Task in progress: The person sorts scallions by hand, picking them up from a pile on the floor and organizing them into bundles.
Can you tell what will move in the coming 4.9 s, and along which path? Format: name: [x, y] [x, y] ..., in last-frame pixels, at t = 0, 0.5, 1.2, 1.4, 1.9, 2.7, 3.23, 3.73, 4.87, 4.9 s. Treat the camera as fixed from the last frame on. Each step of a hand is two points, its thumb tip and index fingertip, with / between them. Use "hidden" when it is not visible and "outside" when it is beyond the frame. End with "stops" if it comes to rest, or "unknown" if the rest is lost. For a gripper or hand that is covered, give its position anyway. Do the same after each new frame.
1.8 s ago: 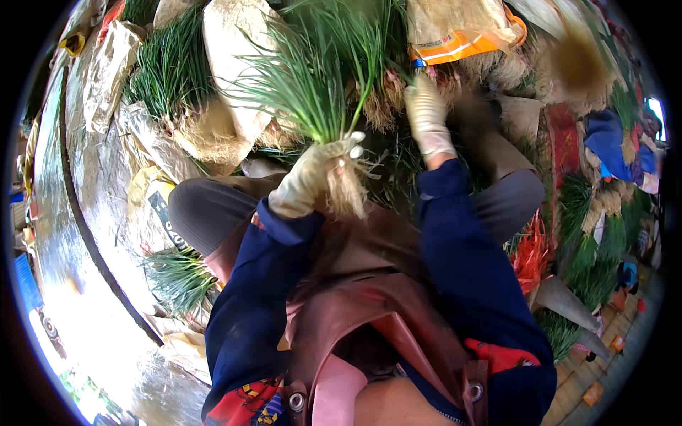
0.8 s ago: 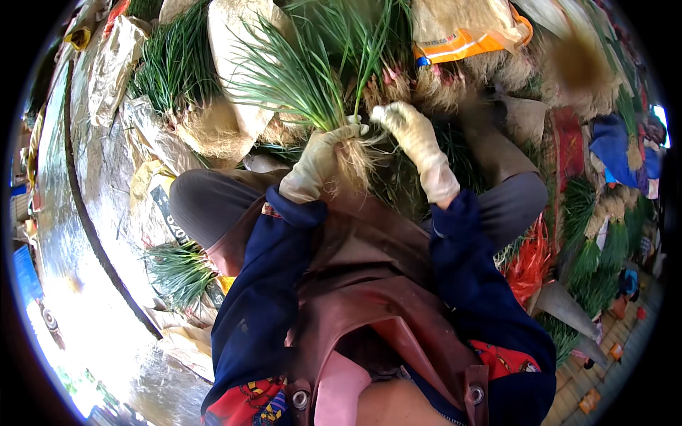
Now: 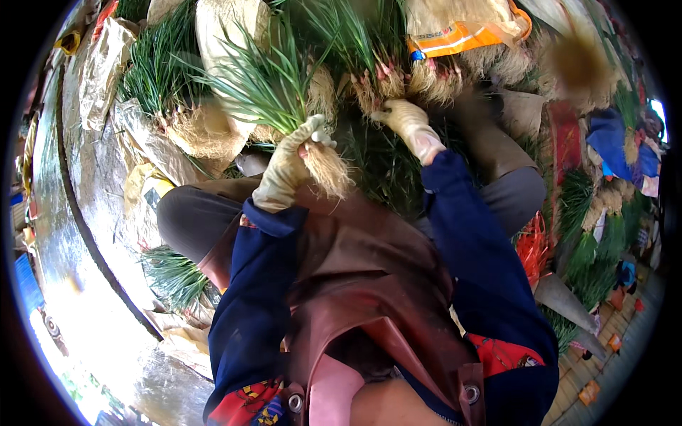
bunch of scallions: [282, 104] [302, 106] [269, 108] [277, 105] [294, 108] [289, 107] [291, 110] [282, 110] [287, 102] [286, 101]
left hand: [309, 128]/[318, 122] [334, 129]/[343, 122] [296, 125]/[308, 115] [302, 125]/[310, 117] [319, 132]/[326, 128] [317, 126]/[325, 122] [319, 134]/[325, 131] [313, 130]/[317, 117] [308, 121]/[315, 104] [310, 123]/[318, 108]
right hand: [371, 118]/[382, 114] [343, 149]/[352, 144] [352, 106]/[366, 106] [338, 77]/[350, 75] [321, 103]/[329, 103] [337, 149]/[338, 142] [319, 108]/[336, 109] [374, 92]/[401, 94] [370, 92]/[387, 90] [370, 94]/[383, 92]

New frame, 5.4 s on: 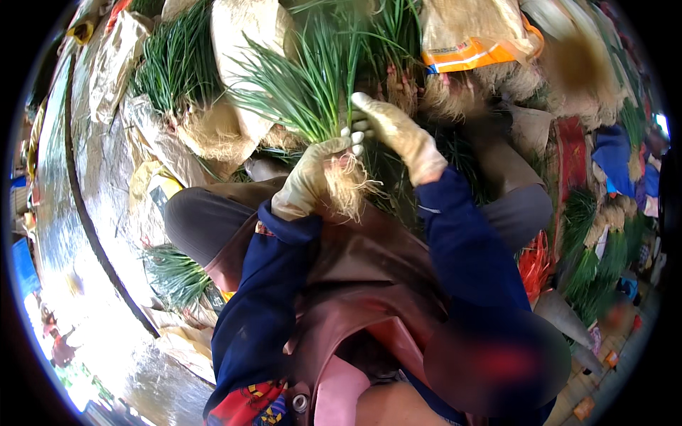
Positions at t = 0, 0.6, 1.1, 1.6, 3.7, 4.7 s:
bunch of scallions: [321, 112] [312, 110] [248, 80] [295, 105] [314, 109] [315, 104]
left hand: [346, 139]/[353, 131] [327, 144]/[335, 134] [268, 115]/[294, 82] [328, 132]/[334, 131] [334, 134]/[346, 131] [338, 130]/[349, 128]
right hand: [359, 100]/[354, 118] [374, 81]/[385, 89] [390, 87]/[400, 77] [365, 133]/[369, 131] [361, 113]/[365, 113] [344, 106]/[356, 91]

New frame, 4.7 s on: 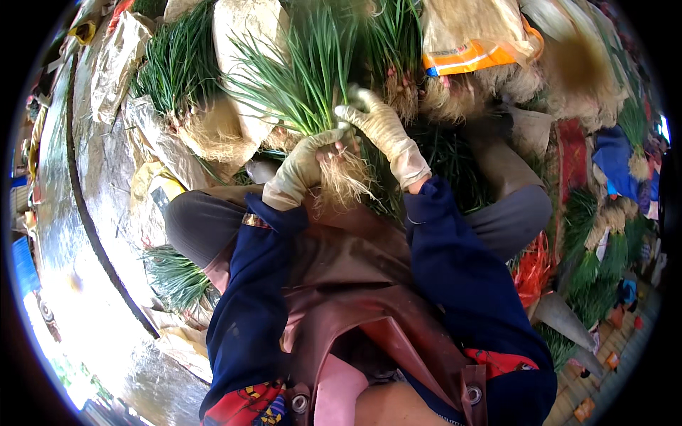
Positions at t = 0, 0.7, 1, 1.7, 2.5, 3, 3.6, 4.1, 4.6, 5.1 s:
bunch of scallions: [314, 106] [296, 106] [312, 112] [316, 111] [307, 112] [304, 108] [315, 108] [309, 106] [302, 97] [267, 95]
single scallion: hidden hidden hidden hidden hidden [369, 94] [349, 81] hidden hidden hidden
left hand: [337, 133]/[348, 131] [319, 128]/[328, 122] [330, 138]/[339, 136] [336, 139]/[344, 135] [324, 143]/[335, 128] [326, 135]/[332, 138] [328, 138]/[342, 128] [315, 140]/[324, 133] [322, 120]/[334, 108] [291, 140]/[301, 121]
right hand: [343, 109]/[355, 93] [362, 92]/[376, 98] [344, 131]/[357, 130] [366, 102]/[370, 105] [352, 141]/[358, 138] [366, 145]/[370, 144] [355, 94]/[340, 103] [379, 113]/[387, 107] [388, 128]/[394, 126] [362, 12]/[381, 18]

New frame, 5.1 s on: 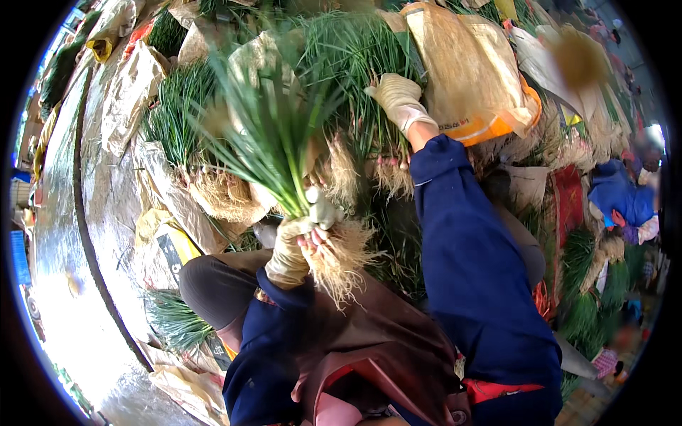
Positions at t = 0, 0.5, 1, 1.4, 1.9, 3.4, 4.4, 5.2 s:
bunch of scallions: [283, 176] [308, 172] [313, 175] [313, 184] [289, 202] [305, 171] [319, 173] [328, 176]
single scallion: [375, 112] [360, 135] [356, 152] hidden hidden hidden hidden hidden
left hand: [306, 221]/[315, 202] [330, 198]/[342, 195] [334, 200]/[342, 201] [331, 208]/[340, 201] [308, 226]/[317, 224] [323, 200]/[329, 207] [334, 199]/[339, 205] [343, 199]/[355, 199]
right hand: [371, 82]/[388, 88] [379, 187]/[380, 176] [385, 160]/[388, 162] [335, 179]/[336, 181] [372, 240]/[391, 241] [358, 197]/[364, 194] [368, 154]/[372, 158] [388, 213]/[383, 207]

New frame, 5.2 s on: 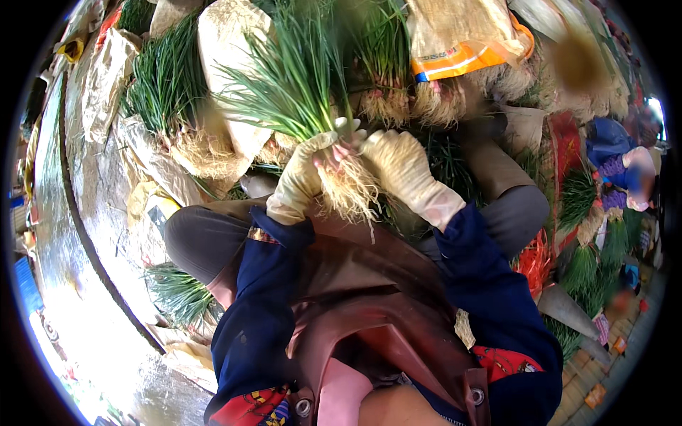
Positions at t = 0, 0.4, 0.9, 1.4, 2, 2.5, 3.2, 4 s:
bunch of scallions: [309, 112] [305, 112] [287, 116] [306, 122] [302, 121] [289, 114] [255, 132] [307, 132]
single scallion: hidden hidden hidden [356, 76] [336, 94] hidden hidden hidden
single scallion: hidden hidden hidden hidden hidden hidden [402, 59] [418, 90]
left hand: [326, 135]/[340, 135] [323, 142]/[338, 128] [302, 146]/[312, 126] [314, 149]/[328, 156] [308, 147]/[329, 136] [295, 143]/[315, 126] [271, 156]/[293, 135] [322, 155]/[337, 144]
right hand: [377, 149]/[372, 142] [341, 94]/[331, 108] [369, 104]/[382, 105] [352, 105]/[346, 110] [340, 102]/[338, 100] [383, 149]/[381, 148] [411, 81]/[412, 77] [387, 111]/[382, 102]

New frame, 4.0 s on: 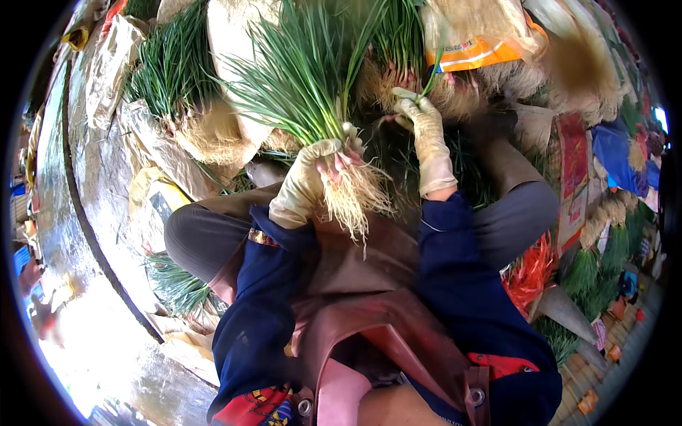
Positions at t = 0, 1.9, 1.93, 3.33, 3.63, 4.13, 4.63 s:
bunch of scallions: [318, 117] [262, 92] [259, 95] [315, 109] [304, 103] [322, 113] [323, 108]
left hand: [333, 141]/[349, 131] [284, 131]/[302, 111] [282, 132]/[297, 112] [325, 142]/[344, 135] [318, 133]/[334, 126] [340, 141]/[357, 129] [337, 139]/[353, 128]
right hand: [400, 99]/[395, 91] [422, 175]/[431, 172] [410, 157]/[420, 155] [355, 109]/[355, 114] [386, 74]/[393, 80] [360, 110]/[352, 111] [357, 98]/[356, 104]

